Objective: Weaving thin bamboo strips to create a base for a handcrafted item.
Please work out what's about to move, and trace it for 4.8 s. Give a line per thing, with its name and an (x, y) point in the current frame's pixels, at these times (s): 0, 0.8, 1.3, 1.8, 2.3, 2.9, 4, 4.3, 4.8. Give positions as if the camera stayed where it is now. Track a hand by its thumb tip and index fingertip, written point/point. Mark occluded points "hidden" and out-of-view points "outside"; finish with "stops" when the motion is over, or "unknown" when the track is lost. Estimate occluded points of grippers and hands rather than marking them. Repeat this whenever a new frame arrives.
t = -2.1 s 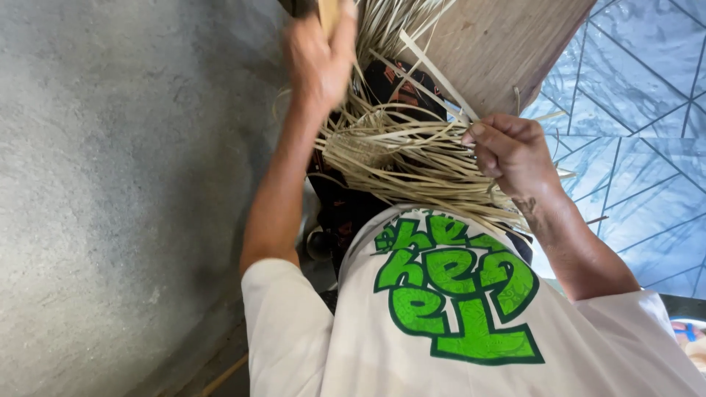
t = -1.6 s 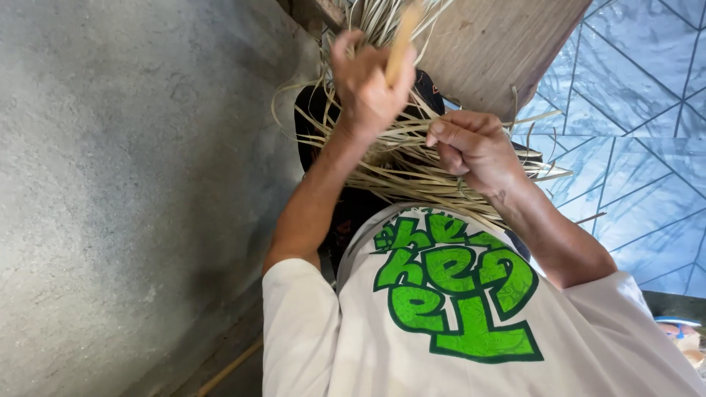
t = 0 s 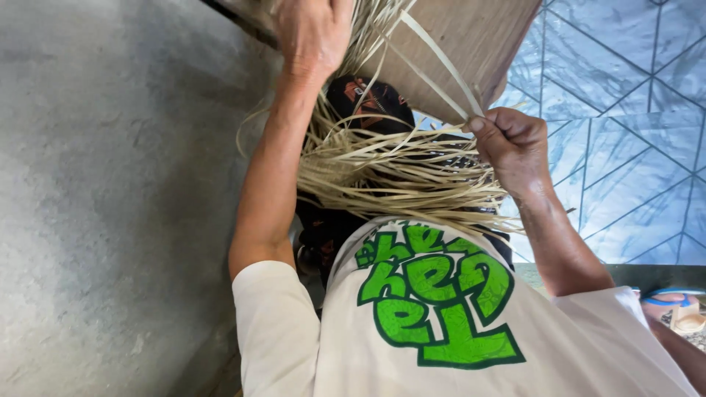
long thin bamboo strips: (439, 61) (491, 9) (383, 103) (350, 148) (364, 160) (305, 157) (322, 158) (347, 167) (349, 159)
left hand: outside/(335, 9) (432, 58)/(446, 48) (377, 96)/(380, 91) (308, 132)/(309, 129) (301, 150)/(314, 150) (156, 181)/(164, 172) (240, 190)/(241, 197) (345, 179)/(346, 166) (304, 186)/(301, 203)
right hand: (474, 119)/(472, 135) (502, 79)/(491, 95) (426, 137)/(432, 152) (413, 169)/(418, 183) (428, 166)/(426, 175) (472, 146)/(455, 150) (431, 119)/(419, 122) (365, 170)/(362, 178) (392, 136)/(395, 141)

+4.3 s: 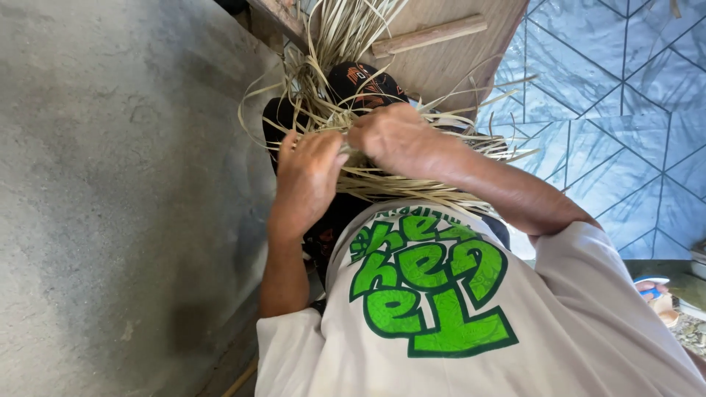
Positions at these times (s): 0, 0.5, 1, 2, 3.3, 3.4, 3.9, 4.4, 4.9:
long thin bamboo strips: (346, 143) (349, 135) (363, 133) (372, 133) (322, 156) (322, 160) (339, 171) (334, 157) (325, 114)
left hand: (345, 154)/(346, 142) (302, 163)/(299, 180) (366, 136)/(361, 137) (350, 144)/(353, 148) (321, 164)/(318, 164) (319, 164)/(319, 167) (336, 174)/(330, 188) (339, 161)/(337, 150) (300, 131)/(300, 132)
right hand: (365, 146)/(362, 155) (392, 111)/(395, 117) (364, 135)/(364, 142) (400, 120)/(403, 129) (327, 156)/(326, 153) (325, 159)/(324, 159) (345, 168)/(338, 172) (337, 154)/(329, 159) (413, 58)/(428, 24)

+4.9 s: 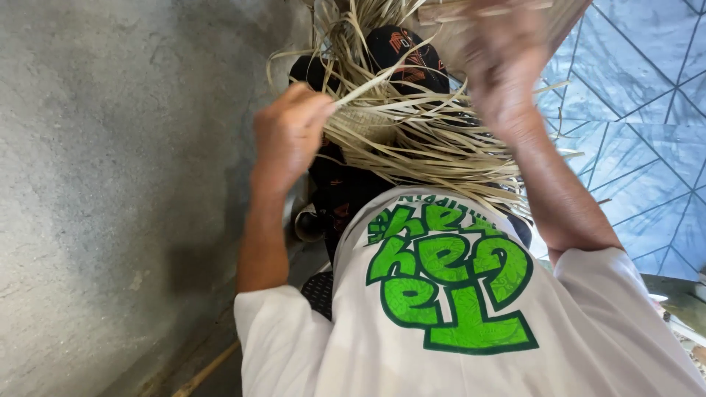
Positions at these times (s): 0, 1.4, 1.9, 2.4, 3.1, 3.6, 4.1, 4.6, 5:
long thin bamboo strips: (364, 88) (315, 114) (309, 116) (314, 115) (315, 117) (316, 140) (365, 80) (309, 96) (306, 106)
left hand: (334, 104)/(334, 106) (297, 111)/(291, 113) (297, 115)/(291, 116) (314, 109)/(309, 112) (225, 119)/(296, 102) (167, 146)/(230, 124) (410, 191)/(394, 156) (273, 67)/(286, 64) (247, 49)/(245, 47)
right hand: (470, 37)/outside (440, 68)/(444, 72) (421, 64)/(416, 65) (417, 54)/(412, 53) (443, 42)/(435, 40) (384, 138)/(384, 145) (404, 122)/(406, 123) (409, 208)/(409, 210) (442, 202)/(448, 201)

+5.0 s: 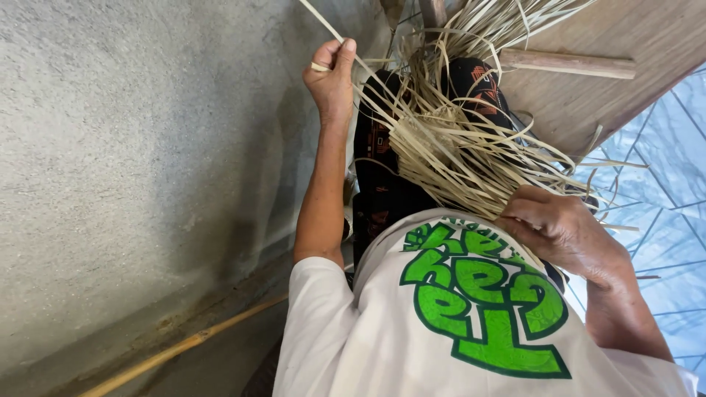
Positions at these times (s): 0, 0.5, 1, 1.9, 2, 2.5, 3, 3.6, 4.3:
long thin bamboo strips: (392, 105) (409, 119) (401, 87) (484, 145) (476, 148) (470, 137) (467, 144) (449, 129) (482, 130)
left hand: (351, 43)/(349, 41) (336, 26)/(333, 20) (312, 15)/(293, 10) (471, 144)/(468, 148) (467, 155)/(461, 160) (467, 137)/(468, 135) (460, 141)/(459, 140) (406, 102)/(405, 103) (479, 136)/(473, 132)
right hand: (499, 225)/(504, 227) (536, 226)/(545, 225) (568, 188)/(559, 173) (492, 148)/(493, 143) (489, 146)/(486, 144) (473, 142)/(474, 139) (469, 145)/(469, 143) (496, 153)/(496, 158) (483, 134)/(479, 134)

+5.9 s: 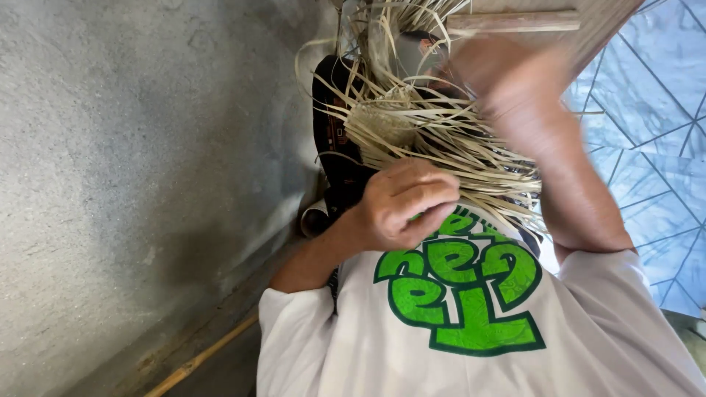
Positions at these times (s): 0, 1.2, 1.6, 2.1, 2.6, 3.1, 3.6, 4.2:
long thin bamboo strips: hidden (354, 90) (360, 91) (328, 102) (356, 110) (356, 99) (363, 116) (361, 96)
woven bamboo base with loose ends: (388, 127) (388, 127) (375, 122) (385, 131) (387, 133) (388, 129) (390, 138) (391, 141)
left hand: (436, 187)/(443, 183) (330, 121)/(334, 129) (348, 113)/(347, 113) (344, 114)/(340, 129) (345, 112)/(346, 119) (341, 115)/(342, 112) (347, 108)/(352, 112) (344, 106)/(350, 113)

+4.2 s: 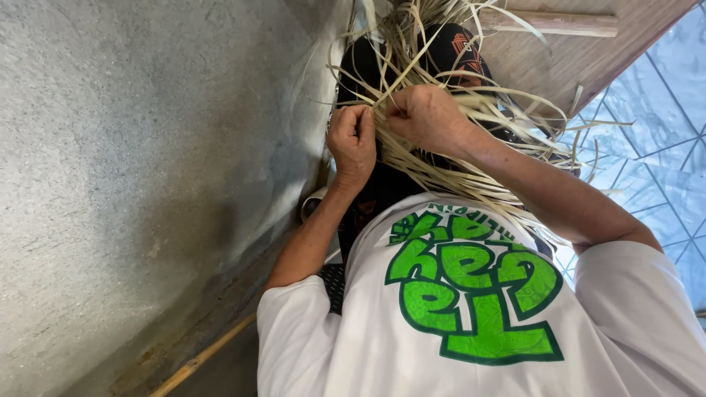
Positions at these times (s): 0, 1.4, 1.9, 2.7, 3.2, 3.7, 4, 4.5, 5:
long thin bamboo strips: (383, 97) (361, 53) (369, 62) (375, 81) (358, 67) (380, 75) (402, 106) (380, 61) (404, 64)
woven bamboo base with loose ends: (414, 149) (415, 124) (412, 129) (413, 129) (412, 126) (396, 124) (416, 124) (406, 124) (411, 123)
left hand: (365, 107)/(371, 114) (371, 107)/(368, 111) (367, 102)/(365, 118) (374, 103)/(368, 113) (373, 95)/(357, 118) (370, 102)/(366, 110) (372, 98)/(369, 108) (336, 70)/(337, 81) (360, 93)/(362, 113)
right hand: (387, 123)/(392, 120) (359, 92)/(360, 94) (372, 109)/(367, 99) (390, 99)/(393, 106) (387, 83)/(383, 79) (387, 150)/(429, 36) (377, 192)/(371, 196) (409, 137)/(416, 136) (424, 51)/(431, 70)

